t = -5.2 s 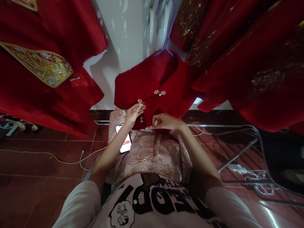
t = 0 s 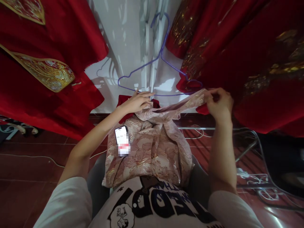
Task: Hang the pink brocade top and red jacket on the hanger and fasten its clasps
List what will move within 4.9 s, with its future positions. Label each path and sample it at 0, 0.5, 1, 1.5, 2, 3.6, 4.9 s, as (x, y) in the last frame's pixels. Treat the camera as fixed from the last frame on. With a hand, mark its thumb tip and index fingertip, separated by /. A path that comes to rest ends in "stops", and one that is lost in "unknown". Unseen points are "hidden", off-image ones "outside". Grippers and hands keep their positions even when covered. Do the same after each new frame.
red jacket with clasps: (133, 101) (133, 101) (133, 101) (133, 101) (133, 101) (137, 104) (130, 89)
left hand: (148, 104)/(151, 105) (148, 107)/(149, 109) (138, 91)/(138, 90) (107, 88)/(110, 92) (114, 90)/(113, 93) (130, 97)/(130, 96) (135, 60)/(135, 71)

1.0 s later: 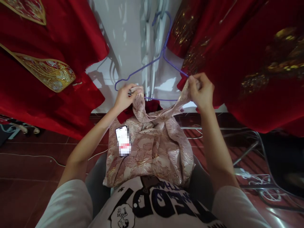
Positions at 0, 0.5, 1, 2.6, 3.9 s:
red jacket with clasps: (145, 106) (145, 106) (145, 106) (138, 105) (132, 93)
left hand: (138, 91)/(138, 90) (108, 87)/(110, 92) (115, 90)/(114, 93) (131, 97)/(131, 95) (136, 60)/(136, 71)

